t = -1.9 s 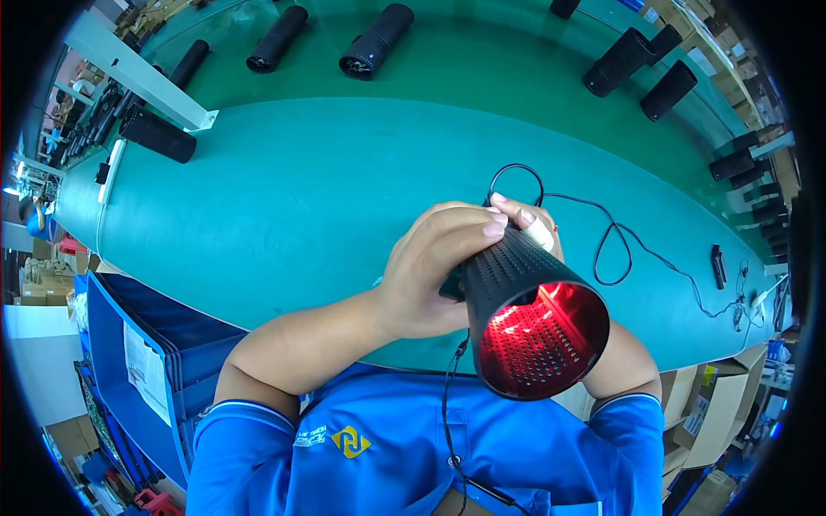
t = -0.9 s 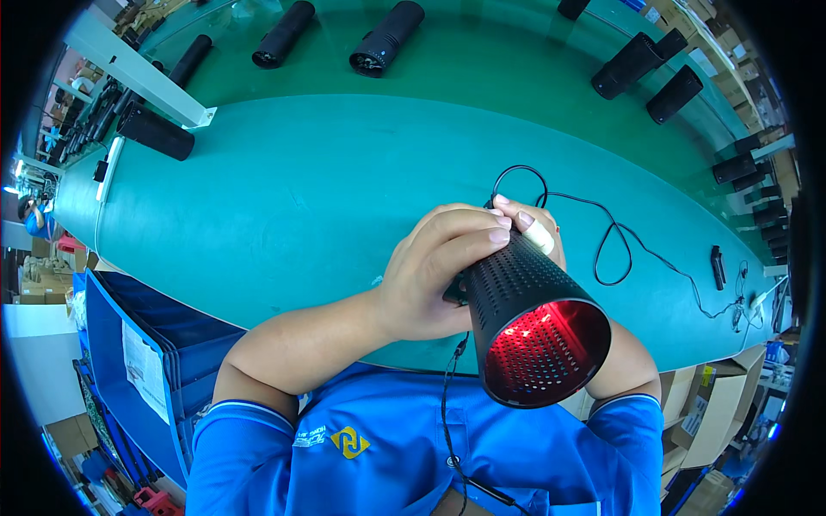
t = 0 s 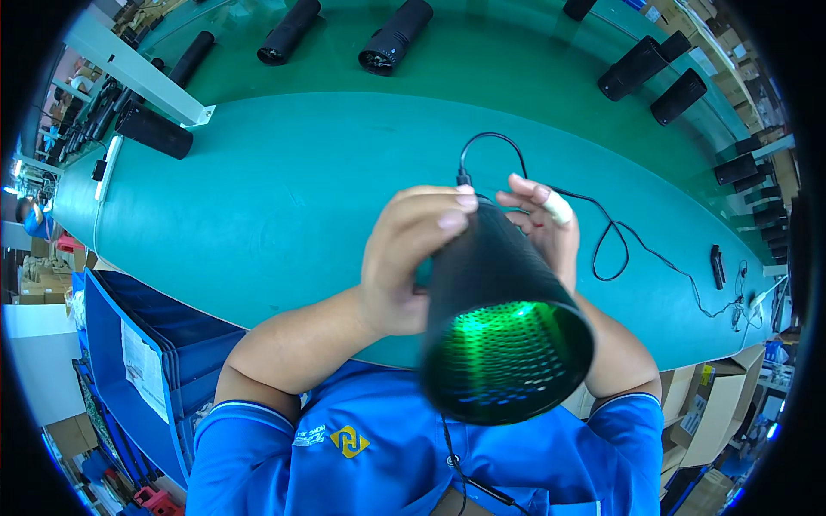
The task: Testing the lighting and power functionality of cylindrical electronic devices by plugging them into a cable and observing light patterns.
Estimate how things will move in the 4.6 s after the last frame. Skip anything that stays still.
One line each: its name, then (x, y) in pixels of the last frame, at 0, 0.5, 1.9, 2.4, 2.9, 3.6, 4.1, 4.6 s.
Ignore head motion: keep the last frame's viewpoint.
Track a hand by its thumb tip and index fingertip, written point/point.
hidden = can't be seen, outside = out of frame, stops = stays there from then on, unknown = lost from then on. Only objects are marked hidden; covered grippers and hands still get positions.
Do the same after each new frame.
black perforated cylindrical device: (501, 310) (504, 362) (534, 328) (388, 147) (457, 312) (287, 117) (381, 80) (540, 11)
black USB power cable: (607, 222) (602, 219) (590, 216) (580, 208) (590, 208) (605, 210) stops
left hand: (485, 282)/(481, 229) (497, 322)/(496, 278) (489, 293)/(492, 243) (414, 221)/(407, 149) (430, 301)/(465, 208) (350, 177)/(328, 104) (380, 141)/(360, 91) (550, 19)/(523, 2)
right hand: (501, 256)/(525, 195) (492, 264)/(475, 254) (474, 247)/(451, 201) (491, 326)/(461, 310) (465, 243)/(460, 222) (514, 193)/(514, 184) (507, 191)/(501, 192) (494, 154)/(476, 155)

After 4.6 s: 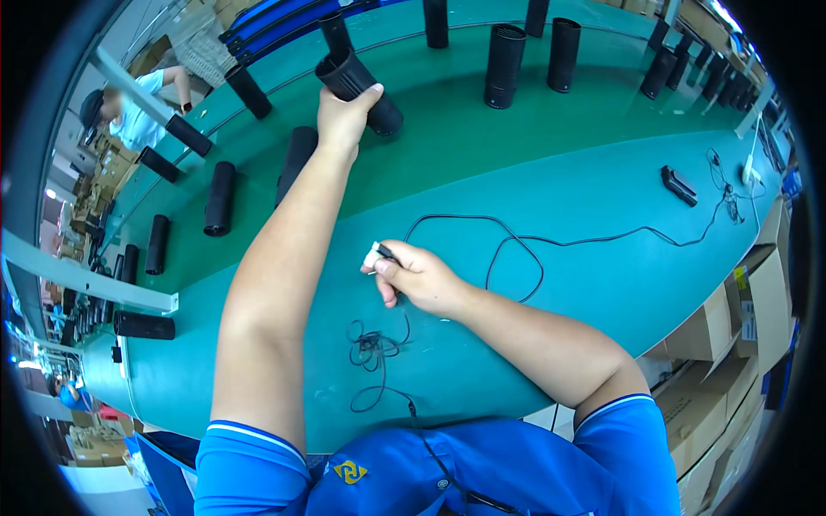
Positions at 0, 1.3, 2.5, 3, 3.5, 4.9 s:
black perforated cylindrical device: (360, 94) (309, 177) stops
black perforated cylindrical device: (296, 161) (279, 283) (264, 311) (282, 303) (280, 304) (371, 335)
black USB power cable: (514, 237) (460, 269) (457, 266) (454, 272) (459, 271) (452, 274)
left hand: (378, 91)/(354, 86) (279, 321)/(294, 275) (315, 347)/(288, 296) (312, 336)/(315, 300) (312, 336)/(313, 301) (365, 356)/(321, 310)
right hand: (380, 260)/(370, 266) (363, 328)/(372, 342) (373, 333)/(375, 338) (377, 340)/(347, 297) (375, 343)/(371, 331) (377, 353)/(350, 303)

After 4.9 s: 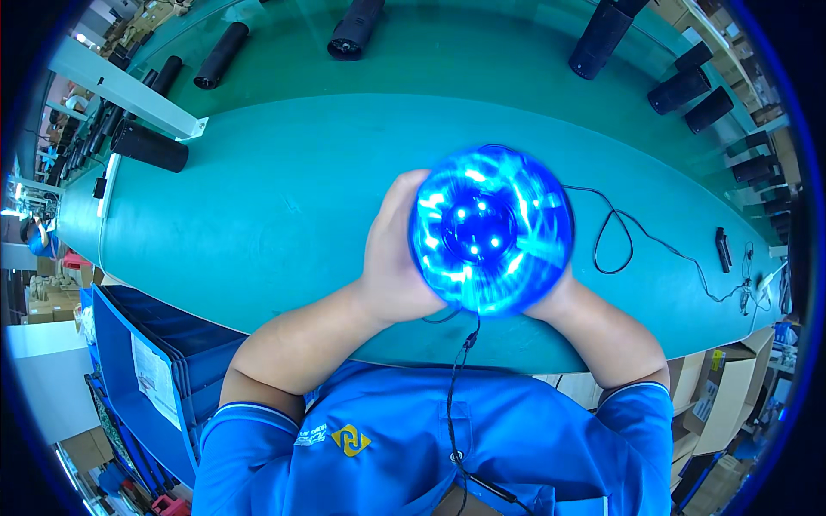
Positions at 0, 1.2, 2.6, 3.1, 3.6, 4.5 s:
black perforated cylindrical device: (488, 235) (531, 306) (532, 305) (536, 304) (538, 305) (481, 328)
left hand: (479, 256)/(458, 181) (491, 264)/(496, 225) stops
right hand: (473, 259)/(491, 189) (477, 259)/(497, 205) unknown

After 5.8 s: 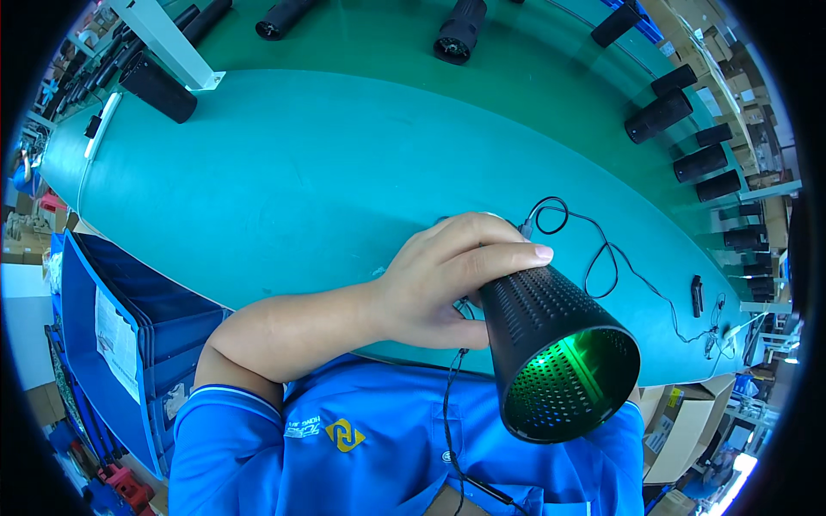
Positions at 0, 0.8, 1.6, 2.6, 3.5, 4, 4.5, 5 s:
black perforated cylindrical device: (552, 342) (436, 155) (504, 63) (553, 48) (565, 47) stops
black perforated cylindrical device: (460, 30) (460, 30) (460, 30) (460, 30) (478, 34) (462, 33) (466, 28) (386, 118)
black USB power cable: (607, 244) (613, 241) (643, 245) (622, 301) (621, 283) (620, 267) (565, 278) (515, 298)
left hand: (510, 312)/(539, 252) (451, 224)/(442, 151) (419, 174)/(448, 66) (556, 76)/(539, 45) (475, 60)/(463, 28) (481, 70)/(470, 38) (445, 52)/(450, 45) (347, 137)/(407, 125)
right hand: (494, 257)/(473, 221) (483, 247)/(482, 240) (508, 261)/(517, 254) outside unknown

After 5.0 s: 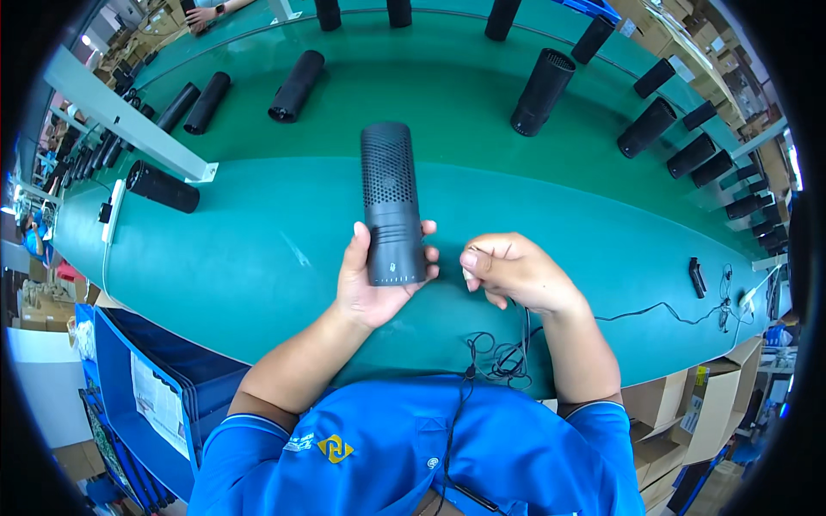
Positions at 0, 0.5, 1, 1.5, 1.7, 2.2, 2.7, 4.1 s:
black perforated cylindrical device: (392, 204) (350, 224) (357, 214) (332, 224) (326, 231) (321, 233) (321, 246) (321, 211)
black USB power cable: (523, 346) (494, 357) (486, 355) (479, 358) (475, 357) (471, 359) (470, 360) (444, 336)
left hand: (362, 231)/(411, 203) (313, 252)/(384, 197) (315, 231)/(385, 192) (321, 258)/(364, 192) (335, 278)/(360, 193) (338, 289)/(357, 198) (372, 309)/(362, 207) (301, 219)/(347, 191)
right hand: (463, 259)/(465, 280) (445, 277)/(446, 302) (445, 275)/(443, 298) (436, 279)/(437, 299) (433, 286)/(436, 306) (418, 277)/(434, 311) (414, 272)/(437, 303) (421, 270)/(399, 250)

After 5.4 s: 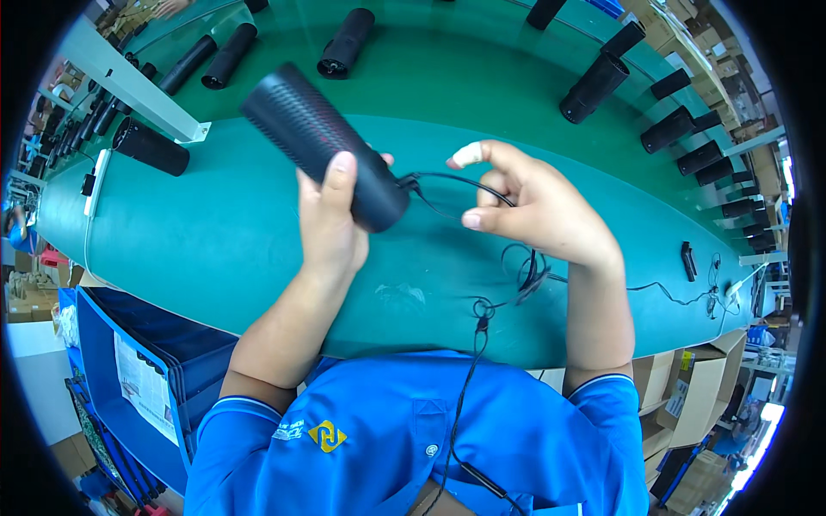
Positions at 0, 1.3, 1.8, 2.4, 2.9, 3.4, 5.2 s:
black perforated cylindrical device: (325, 148) (448, 176) (475, 291) (469, 288) (469, 286) (466, 300) (457, 296)
black USB power cable: (532, 268) (562, 270) (561, 265) (557, 265) (552, 263) (548, 261) (537, 254)
left hand: (341, 155)/(345, 134) (451, 241)/(433, 175) (452, 278)/(454, 229) (448, 276)/(447, 225) (445, 278)/(442, 223) (445, 282)/(444, 233) (430, 269)/(430, 231)
right hand: (474, 214)/(463, 188) (451, 256)/(471, 193) (438, 269)/(462, 207) (435, 269)/(451, 210) (432, 270)/(450, 208) (432, 264)/(449, 213) (422, 261)/(438, 209)

